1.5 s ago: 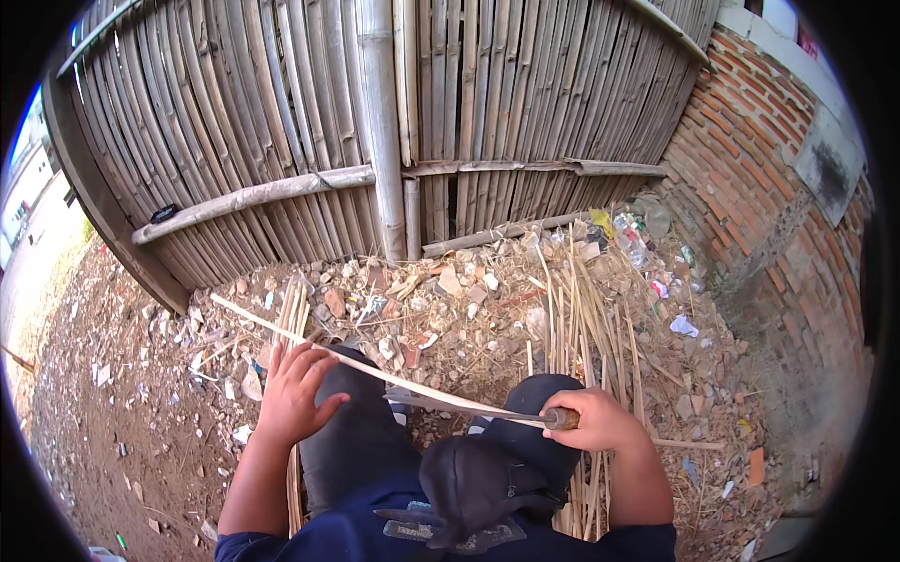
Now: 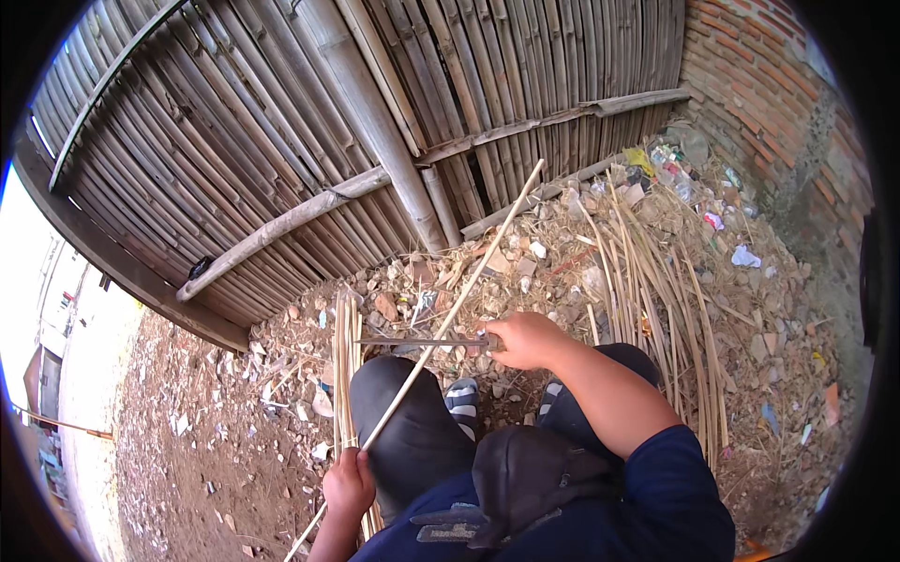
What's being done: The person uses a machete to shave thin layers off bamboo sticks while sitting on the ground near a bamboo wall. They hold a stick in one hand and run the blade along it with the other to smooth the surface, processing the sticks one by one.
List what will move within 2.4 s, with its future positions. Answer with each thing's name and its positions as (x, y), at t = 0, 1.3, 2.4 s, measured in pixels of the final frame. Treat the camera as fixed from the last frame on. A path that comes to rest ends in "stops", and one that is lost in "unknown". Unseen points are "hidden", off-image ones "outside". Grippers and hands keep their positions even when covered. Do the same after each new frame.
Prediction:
machete with wooden handle: (433, 341) (434, 322) (436, 343)

